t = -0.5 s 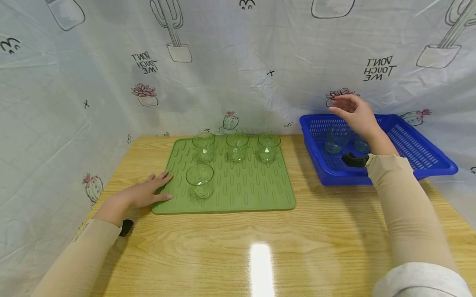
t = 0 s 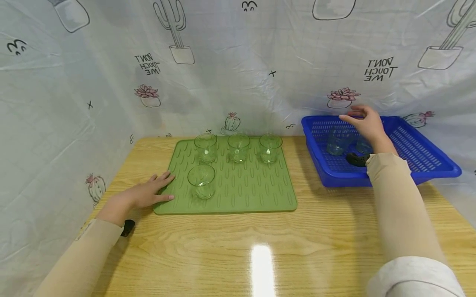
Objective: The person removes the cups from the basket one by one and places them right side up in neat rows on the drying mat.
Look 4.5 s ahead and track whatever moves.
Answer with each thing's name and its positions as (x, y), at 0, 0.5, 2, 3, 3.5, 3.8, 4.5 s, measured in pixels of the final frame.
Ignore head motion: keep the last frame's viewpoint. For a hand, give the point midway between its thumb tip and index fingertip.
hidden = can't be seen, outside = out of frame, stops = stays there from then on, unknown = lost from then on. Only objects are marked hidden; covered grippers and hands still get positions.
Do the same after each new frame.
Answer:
clear glass cup: (338, 141) (338, 141) (338, 141) (333, 138) (329, 134) (334, 128) (342, 123)
right hand: (347, 107) (342, 122) (339, 138) (331, 130) (329, 125) (335, 119) (339, 114)

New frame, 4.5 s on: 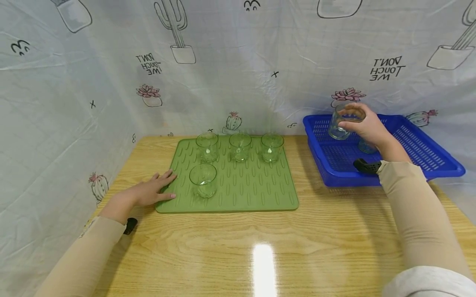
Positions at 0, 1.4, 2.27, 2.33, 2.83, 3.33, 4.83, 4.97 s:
clear glass cup: (344, 122) (327, 119) (300, 139) (296, 142) (277, 165) (264, 178) (240, 184) (240, 183)
right hand: (341, 113) (320, 108) (291, 135) (288, 139) (269, 164) (256, 177) (233, 183) (234, 183)

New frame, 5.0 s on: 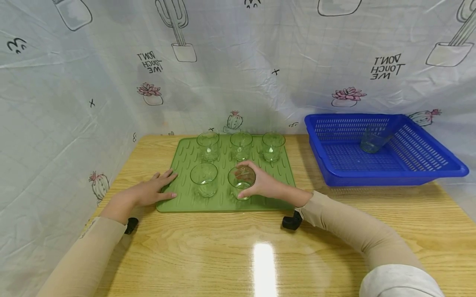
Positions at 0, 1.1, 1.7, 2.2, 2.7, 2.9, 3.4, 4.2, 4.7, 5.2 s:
right hand: (235, 182) (244, 175) (263, 161) (286, 129) (318, 101) (333, 93) (360, 85) (388, 103) (386, 117) (383, 128)

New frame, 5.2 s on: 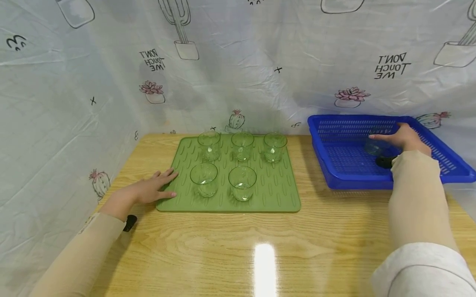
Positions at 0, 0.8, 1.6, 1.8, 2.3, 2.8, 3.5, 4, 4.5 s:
clear glass cup: (379, 143) (380, 143) (376, 140) (375, 138) (372, 129) (368, 125) (361, 128) (355, 131) (348, 125)
right hand: (389, 130) (385, 138) (379, 130) (379, 129) (371, 119) (362, 120) (353, 119) (346, 119) (333, 120)

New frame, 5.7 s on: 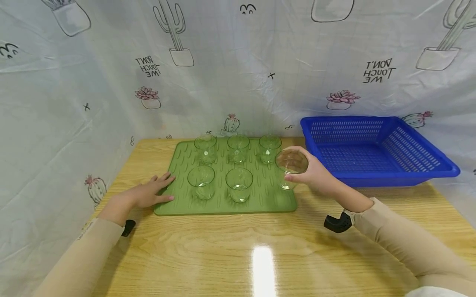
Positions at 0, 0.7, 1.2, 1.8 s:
clear glass cup: (289, 167) (278, 180) (276, 183) (277, 184)
right hand: (282, 165) (271, 177) (269, 182) (270, 182)

